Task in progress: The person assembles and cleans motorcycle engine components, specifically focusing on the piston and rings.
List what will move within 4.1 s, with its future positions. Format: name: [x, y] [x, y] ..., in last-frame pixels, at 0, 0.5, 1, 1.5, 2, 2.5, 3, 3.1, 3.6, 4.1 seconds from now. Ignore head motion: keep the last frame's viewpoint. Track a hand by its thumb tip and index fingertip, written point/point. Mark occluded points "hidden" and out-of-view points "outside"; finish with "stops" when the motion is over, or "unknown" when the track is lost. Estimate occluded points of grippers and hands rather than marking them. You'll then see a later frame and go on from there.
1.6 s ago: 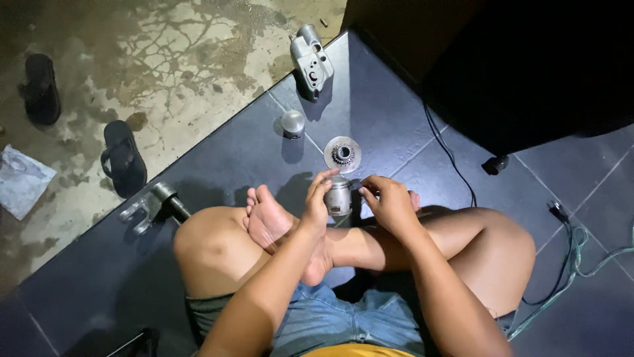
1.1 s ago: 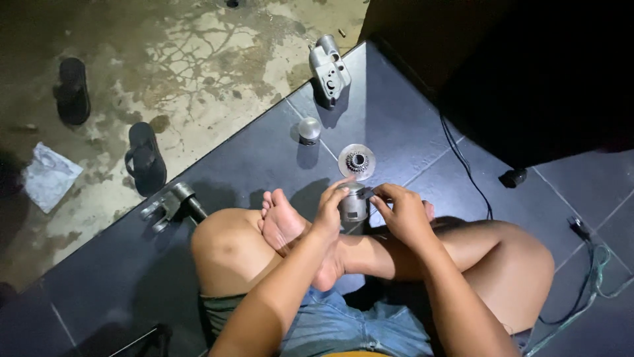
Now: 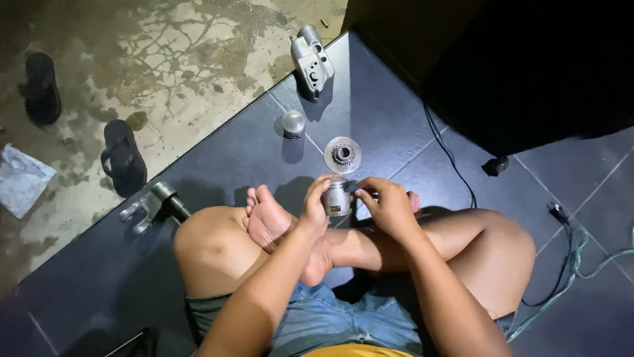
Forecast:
blue toothbrush: [356, 187] [354, 187] [359, 186] [360, 185] [356, 186] [361, 184] stops
left hand: [326, 182]/[340, 177] [325, 182]/[336, 175] [325, 182]/[338, 179] [324, 183]/[336, 175] [322, 184]/[339, 177] [328, 187]/[339, 178] [335, 184]/[338, 173] [338, 194]/[337, 171] [354, 201]/[339, 165] [359, 199]/[345, 172]
right hand: [358, 192]/[361, 187] [356, 192]/[359, 186] [360, 192]/[361, 184] [363, 191]/[365, 184] [358, 191]/[359, 185] [364, 189]/[366, 181] [366, 188]/[369, 181] [363, 187]/[367, 181] [371, 185]/[373, 179] [366, 186]/[368, 179]

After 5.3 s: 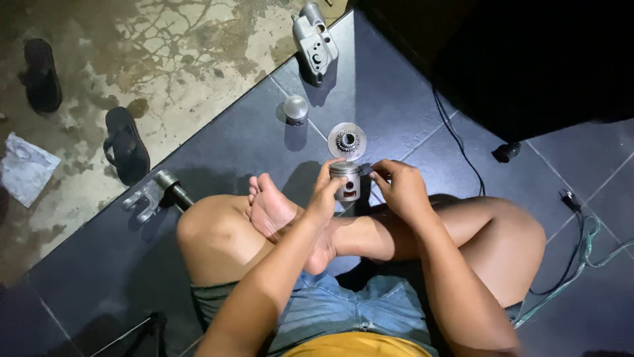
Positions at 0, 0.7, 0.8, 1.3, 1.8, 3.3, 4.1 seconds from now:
left hand: [343, 179]/[344, 160] [346, 180]/[344, 160] [346, 180]/[343, 159] [341, 177]/[341, 160] [331, 169]/[342, 163] [338, 178]/[344, 163] [342, 182]/[345, 160]

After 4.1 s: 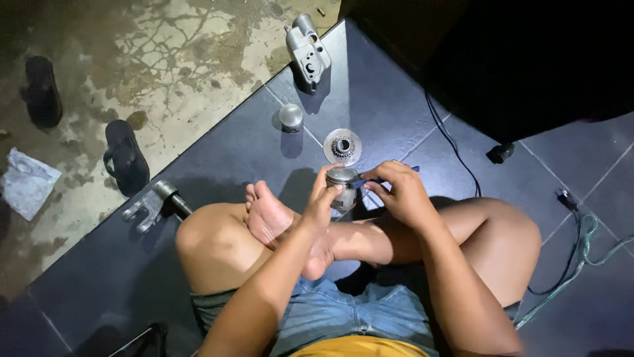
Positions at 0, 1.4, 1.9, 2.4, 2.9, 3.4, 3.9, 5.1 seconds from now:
left hand: [339, 187]/[342, 166] [348, 194]/[346, 165] [355, 195]/[343, 169] [355, 196]/[347, 165] [359, 195]/[343, 169] [358, 192]/[343, 167] [357, 193]/[342, 168] [355, 196]/[348, 167]

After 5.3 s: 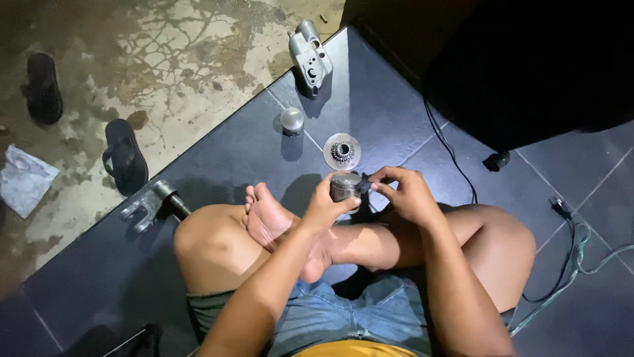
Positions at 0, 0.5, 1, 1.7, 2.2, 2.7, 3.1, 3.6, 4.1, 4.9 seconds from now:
blue toothbrush: [369, 184] [363, 190] [368, 185] [365, 190] [363, 190] [362, 189] [356, 192] [365, 184] [353, 194] [365, 182]
right hand: [372, 186]/[372, 180] [366, 191]/[367, 184] [372, 186]/[373, 180] [369, 191]/[369, 184] [368, 190]/[366, 183] [366, 189]/[369, 183] [359, 193]/[363, 186] [368, 185]/[372, 179] [355, 193]/[360, 188] [370, 184]/[374, 179]

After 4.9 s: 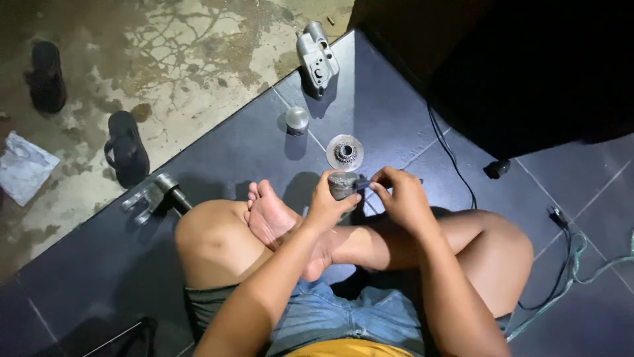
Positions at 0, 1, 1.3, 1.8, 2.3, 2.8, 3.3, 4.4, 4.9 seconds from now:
left hand: [359, 197]/[342, 173] [360, 196]/[343, 174] [359, 196]/[343, 174] [353, 196]/[341, 171] [345, 195]/[338, 173] [336, 182]/[341, 175] [328, 177]/[342, 173] [336, 177]/[346, 180] [337, 180]/[348, 180]

